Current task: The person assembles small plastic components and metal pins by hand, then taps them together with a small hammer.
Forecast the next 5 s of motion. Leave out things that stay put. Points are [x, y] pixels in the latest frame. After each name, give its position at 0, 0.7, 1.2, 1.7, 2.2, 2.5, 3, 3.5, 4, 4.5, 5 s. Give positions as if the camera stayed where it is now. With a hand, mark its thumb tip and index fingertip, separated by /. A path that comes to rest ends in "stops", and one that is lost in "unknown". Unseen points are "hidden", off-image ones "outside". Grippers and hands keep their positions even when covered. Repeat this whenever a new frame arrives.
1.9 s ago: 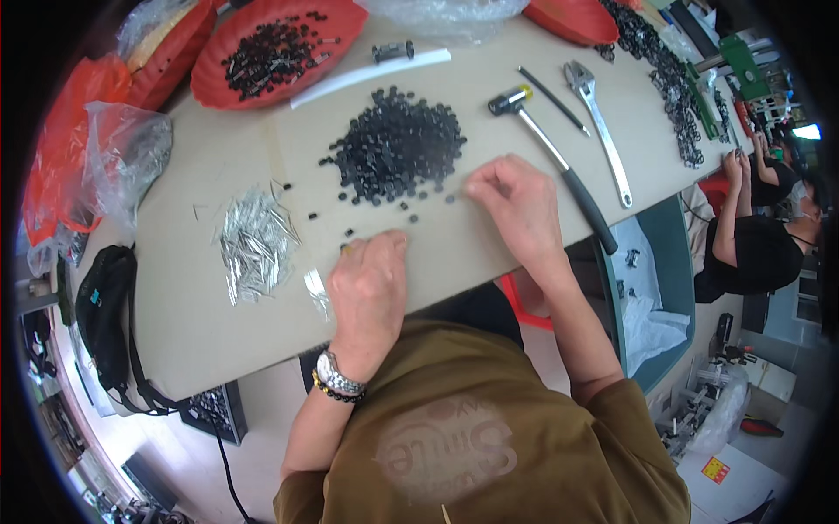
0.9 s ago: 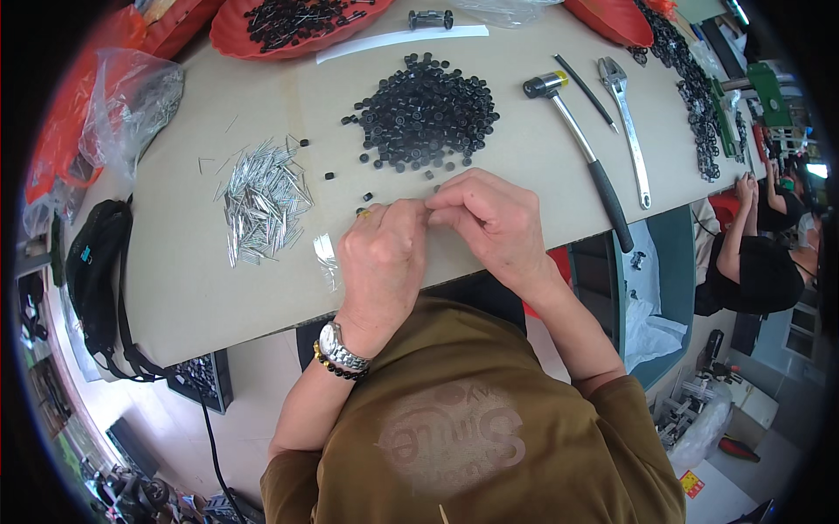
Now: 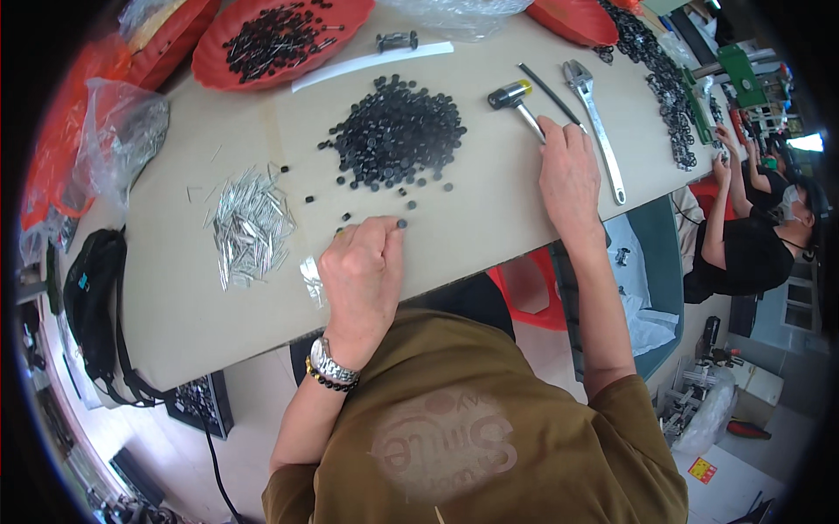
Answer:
small mallet with yellow and black head: [545, 147] [481, 250] [492, 218] [549, 163] [551, 177] stops
metal pin: [400, 229] [398, 226] [397, 223] [256, 74] hidden hidden hidden hidden hidden hidden hidden
small black plastic wheel: [401, 224] [400, 220] [399, 218] [259, 70] hidden hidden hidden hidden hidden hidden hidden
metal pin: hidden hidden hidden hidden hidden [328, 223] [333, 237] [302, 238] [331, 236] [339, 237] [340, 237]
left hand: [393, 230]/[391, 228] [388, 234]/[386, 232] [389, 226]/[387, 224] [285, 57]/[270, 57] [254, 144]/[292, 146] [274, 180]/[321, 181] [333, 243]/[333, 228] [301, 244]/[297, 242] [324, 239]/[320, 237] [335, 238]/[332, 236] [330, 238]/[329, 232]
right hand: [549, 148]/[546, 121] [501, 257]/[459, 215] [509, 230]/[469, 183] [549, 172]/[549, 138] [402, 201]/[391, 174] [338, 215]/[339, 213] [340, 220]/[338, 216] [356, 237]/[344, 229] [363, 222]/[352, 214] [399, 237]/[393, 233] [397, 240]/[390, 230]

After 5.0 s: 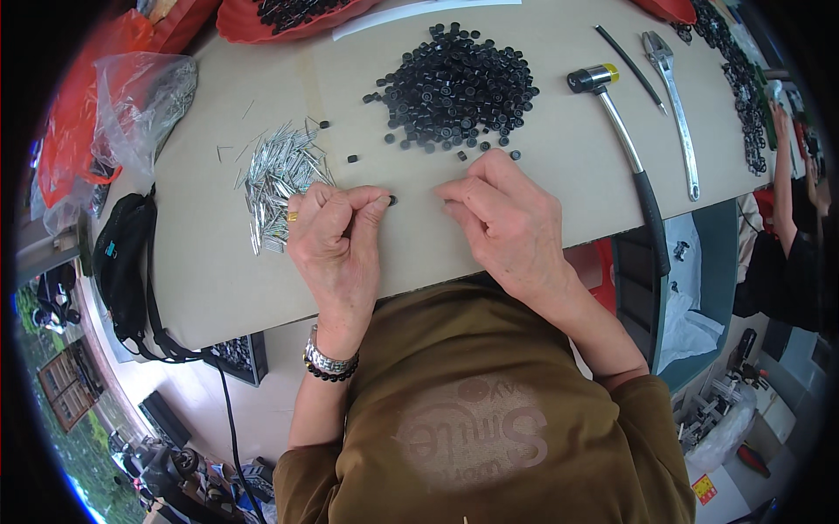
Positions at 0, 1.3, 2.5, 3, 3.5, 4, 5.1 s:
small mallet with yellow and black head: [633, 157] [633, 157] [633, 157] [633, 157] [633, 157] [633, 157] [499, 214]
metal pin: [388, 198] [403, 196] [408, 191] [400, 197] [393, 202] [386, 207] hidden
small black plastic wheel: hidden [432, 205] [411, 190] [393, 196] [389, 195] [386, 201] [402, 191]
left hand: [377, 198]/[375, 191] [390, 204]/[389, 200] [395, 205]/[392, 198] [390, 205]/[389, 198] [387, 207]/[386, 199] [383, 214]/[378, 208] [395, 203]/[389, 201]
right hand: [454, 206]/[447, 194] [454, 200]/[453, 191] [421, 195]/[419, 184] [408, 198]/[401, 190] [413, 192]/[401, 190] [567, 126]/[576, 88] [510, 230]/[430, 155]

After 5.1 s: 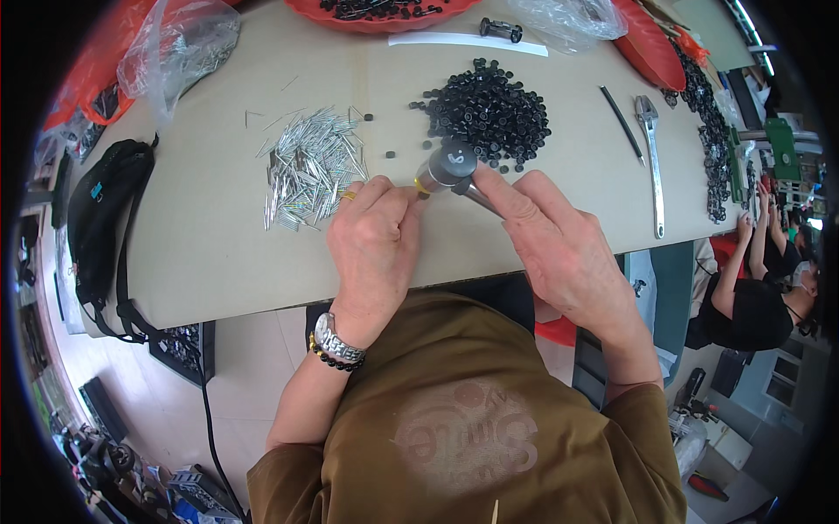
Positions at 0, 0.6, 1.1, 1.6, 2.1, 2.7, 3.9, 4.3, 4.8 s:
small mallet with yellow and black head: [522, 223] [624, 183] [616, 189] [625, 197] stops
small black plastic wheel: [423, 195] [395, 109] hidden hidden hidden hidden hidden hidden hidden
left hand: [413, 205]/[411, 201] [394, 124]/[383, 117] outside [360, 121]/[359, 118] [400, 205]/[399, 206] [347, 180]/[349, 174] [381, 165]/[369, 164] [369, 168]/[365, 166] [378, 177]/[378, 170]
right hand: [521, 240]/[479, 164] [621, 176]/[624, 142] [612, 177]/[619, 145] [474, 173]/[466, 143] [426, 167]/[425, 160] [532, 169]/[530, 158] outside [558, 269]/[539, 257] [526, 244]/[506, 232]

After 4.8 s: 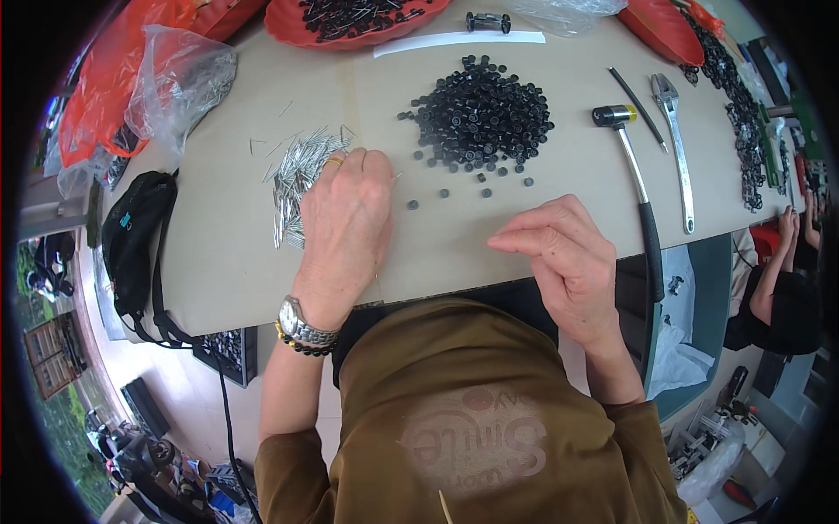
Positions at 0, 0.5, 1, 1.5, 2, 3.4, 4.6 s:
metal pin: hidden [398, 198] [448, 245] [460, 288] [387, 201] [402, 201] [420, 199]
left hand: [377, 190]/[375, 184] [397, 196]/[393, 197] [443, 247]/[452, 253] [461, 296]/[457, 286] [387, 205]/[381, 202] [395, 203]/[392, 201] [409, 206]/[410, 205]
right hand: [529, 250]/[501, 240] [506, 233]/[480, 221] [446, 239]/[449, 239] [461, 284]/[461, 273] outside outside [463, 226]/[465, 223]

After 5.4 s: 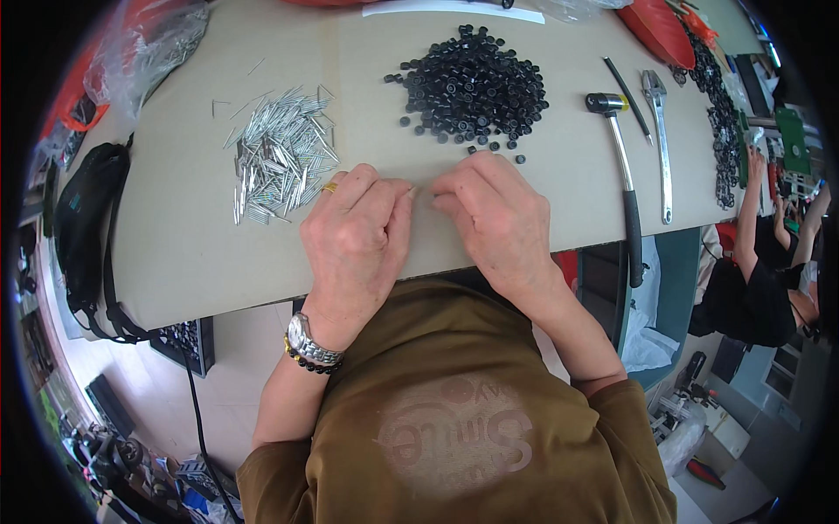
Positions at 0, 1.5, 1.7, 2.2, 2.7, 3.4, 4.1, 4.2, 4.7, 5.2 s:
small black plastic wheel: hidden [412, 187] [407, 187] [400, 186] [403, 187] [466, 190] stops
metal pin: [414, 187] [410, 192] [405, 193] [388, 193] [393, 194] [411, 189] stops
left hand: [399, 197]/[403, 193] [400, 200]/[397, 198] [397, 197]/[395, 197] [381, 195]/[381, 193] [389, 197]/[388, 192] [398, 195]/[397, 190] stops
right hand: [447, 198]/[444, 185] [436, 211]/[416, 183] [409, 495]/[398, 492] [427, 502]/[408, 488] [623, 174]/[637, 161] [458, 186]/[456, 172] [469, 196]/[463, 185] [473, 198]/[472, 184] [467, 201]/[469, 192] [475, 188]/[473, 177]

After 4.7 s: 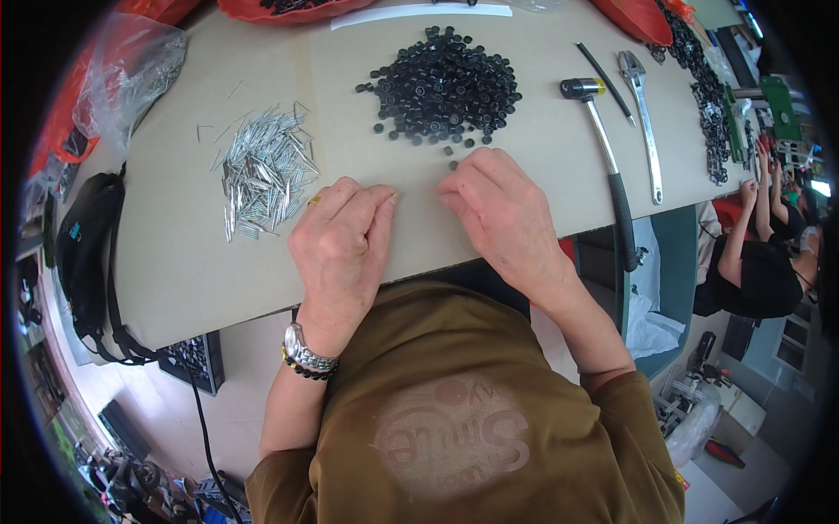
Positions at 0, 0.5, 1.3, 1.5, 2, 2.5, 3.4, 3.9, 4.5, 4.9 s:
small mallet with yellow and black head: [611, 164] [611, 164] [611, 164] [611, 164] [611, 164] [611, 164] [611, 164] [611, 164] [529, 234] [492, 220]
small black plastic wheel: [446, 189] [446, 189] [395, 193] [394, 194] [394, 194] [395, 193] [391, 196] [389, 198] [396, 189] hidden
right hand: [451, 200]/[451, 191] [457, 186]/[454, 175] [407, 195]/[404, 182] [405, 195]/[404, 184] [407, 193]/[403, 183] [406, 196]/[407, 185] [414, 198]/[404, 187] [556, 138]/[569, 102] [529, 227]/[495, 162] [504, 230]/[456, 172]

